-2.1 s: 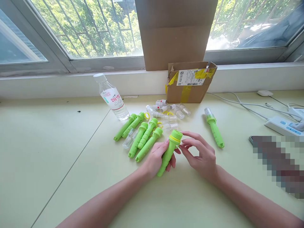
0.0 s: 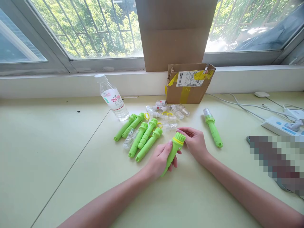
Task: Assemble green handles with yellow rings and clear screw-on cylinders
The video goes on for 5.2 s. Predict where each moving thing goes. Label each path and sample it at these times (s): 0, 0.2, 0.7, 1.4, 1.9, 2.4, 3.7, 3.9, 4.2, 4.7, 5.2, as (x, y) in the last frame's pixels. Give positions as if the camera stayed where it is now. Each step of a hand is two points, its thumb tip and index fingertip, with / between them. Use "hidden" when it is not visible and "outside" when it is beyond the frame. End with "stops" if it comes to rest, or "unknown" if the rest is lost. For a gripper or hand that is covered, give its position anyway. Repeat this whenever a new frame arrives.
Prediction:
white light insert with red button: (157, 115) (157, 115) (157, 115) (152, 111) (164, 112) (187, 113) (176, 130) (176, 130) (176, 127) stops
clear screw-on cylinder: (170, 127) (170, 127) (170, 127) (170, 127) (170, 127) (170, 127) (170, 127) (170, 127) (170, 127) (167, 128) (185, 112)
left hand: (173, 140)/(180, 156) (174, 141)/(181, 156) (171, 139)/(178, 153) (170, 138)/(179, 152) (171, 139)/(178, 153) (170, 139)/(178, 153) (169, 140)/(175, 154) stops
right hand: (178, 130)/(177, 132) (175, 127)/(176, 130) (161, 118)/(160, 117) (156, 120)/(156, 121) (157, 117)/(153, 116) (192, 97)/(192, 112) (172, 124)/(172, 132) (171, 124)/(175, 133) (179, 108)/(171, 120) (172, 133)/(166, 128) (186, 109)/(185, 105)

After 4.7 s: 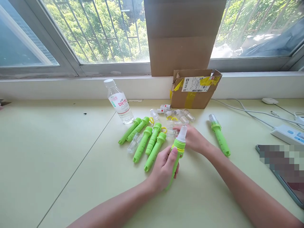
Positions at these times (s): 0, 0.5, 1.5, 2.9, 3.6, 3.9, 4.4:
white light insert with red button: (182, 134) (183, 134) (186, 139) (189, 142) (191, 142) (190, 139) (191, 143)
clear screw-on cylinder: (173, 133) (192, 118) (188, 136) (191, 139) (194, 139) (192, 138) (193, 140)
left hand: (178, 147)/(180, 159) (178, 147)/(181, 159) (187, 154)/(183, 163) (191, 160)/(183, 166) (192, 161)/(183, 167) (191, 159)/(183, 165) (192, 161)/(183, 168)
right hand: (177, 138)/(171, 134) (193, 115)/(192, 110) (187, 131)/(182, 129) (186, 131)/(189, 134) (187, 131)/(193, 137) (194, 132)/(187, 126) (189, 134)/(192, 137)

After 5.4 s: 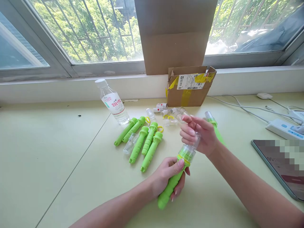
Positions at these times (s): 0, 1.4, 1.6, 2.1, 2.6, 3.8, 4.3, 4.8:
green handle with yellow ring: (174, 182) (180, 178) (177, 191) (180, 177) (179, 174) (177, 178) (181, 194) (181, 185)
clear screw-on cylinder: (191, 144) (187, 150) (190, 148) (188, 151) (189, 147) (187, 151) (194, 161) (189, 153)
left hand: (185, 160)/(188, 176) (195, 170)/(187, 178) (187, 166)/(188, 184) (193, 172)/(187, 179) (193, 167)/(185, 179) (195, 186)/(179, 192) (200, 208)/(179, 202) (197, 195)/(183, 196)
right hand: (188, 117)/(183, 121) (180, 119)/(184, 132) (187, 117)/(191, 132) (181, 118)/(187, 136) (186, 113)/(193, 133) (183, 119)/(194, 141) (186, 124)/(195, 142) (178, 122)/(183, 138)

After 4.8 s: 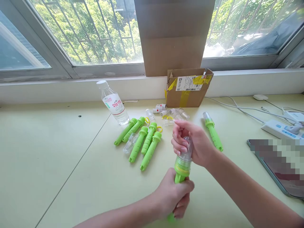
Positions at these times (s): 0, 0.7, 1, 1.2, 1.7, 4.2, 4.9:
green handle with yellow ring: (179, 182) (176, 190) (178, 181) (179, 177) (178, 180) (174, 162) (179, 157)
white light insert with red button: hidden hidden hidden hidden hidden (165, 140) (180, 127)
clear screw-on cylinder: (186, 151) (187, 156) (189, 154) (191, 156) (187, 156) (164, 138) (179, 125)
left hand: (194, 191)/(181, 192) (194, 207)/(177, 201) (190, 194)/(179, 195) (187, 184)/(176, 184) (194, 197)/(179, 196) (188, 158)/(182, 149) (189, 169)/(188, 158)
right hand: (176, 122)/(180, 137) (182, 126)/(186, 142) (185, 118)/(193, 139) (188, 115)/(193, 137) (181, 127)/(187, 145) (155, 146)/(162, 150) (169, 132)/(177, 138)

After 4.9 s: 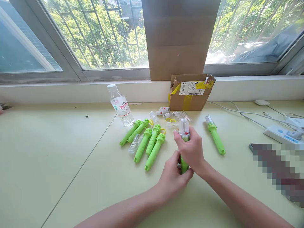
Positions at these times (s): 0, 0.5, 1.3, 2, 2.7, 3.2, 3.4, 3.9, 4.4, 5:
green handle with yellow ring: (184, 157) (198, 144) (202, 148) (203, 141) (204, 140) (212, 142) stops
white light insert with red button: (184, 129) (198, 118) (194, 126) (196, 123) (197, 122) (201, 122) stops
clear screw-on cylinder: (184, 127) (198, 118) (193, 125) (196, 122) (196, 121) (201, 122) stops
left hand: (193, 169)/(192, 159) (188, 168)/(188, 161) (192, 180)/(195, 180) (191, 178)/(192, 179) (193, 178)/(193, 178) (193, 176)/(191, 176) (188, 170)/(187, 168) (188, 166)/(183, 153) (187, 166)/(183, 151) (184, 162)/(180, 149)
right hand: (174, 133)/(182, 139) (192, 125)/(194, 122) (193, 130)/(196, 127) (197, 128)/(198, 124) (199, 127)/(200, 125) (180, 134)/(178, 132) (179, 136)/(177, 132) (179, 137)/(177, 134) stops

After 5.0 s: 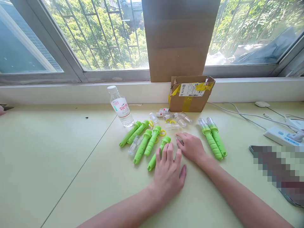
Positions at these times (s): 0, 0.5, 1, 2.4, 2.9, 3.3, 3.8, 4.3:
green plastic handle: (159, 153) (162, 155) (162, 155) (161, 155) (158, 154) (159, 153) (167, 155) (167, 156)
yellow ring: (163, 133) (163, 133) (163, 133) (170, 135) (173, 139) (171, 138) (175, 134) (177, 140)
left hand: (183, 164)/(180, 151) (183, 164)/(179, 152) (183, 164)/(178, 153) (182, 165)/(177, 153) (175, 161)/(172, 150) (176, 162)/(174, 150) (175, 162)/(176, 153) (168, 159)/(175, 153)
right hand: (179, 139)/(176, 137) (177, 139)/(174, 136) (174, 142)/(167, 136) (173, 141)/(169, 134) (172, 141)/(174, 143) (174, 139)/(172, 141) (178, 134)/(175, 136) (179, 134)/(176, 136)

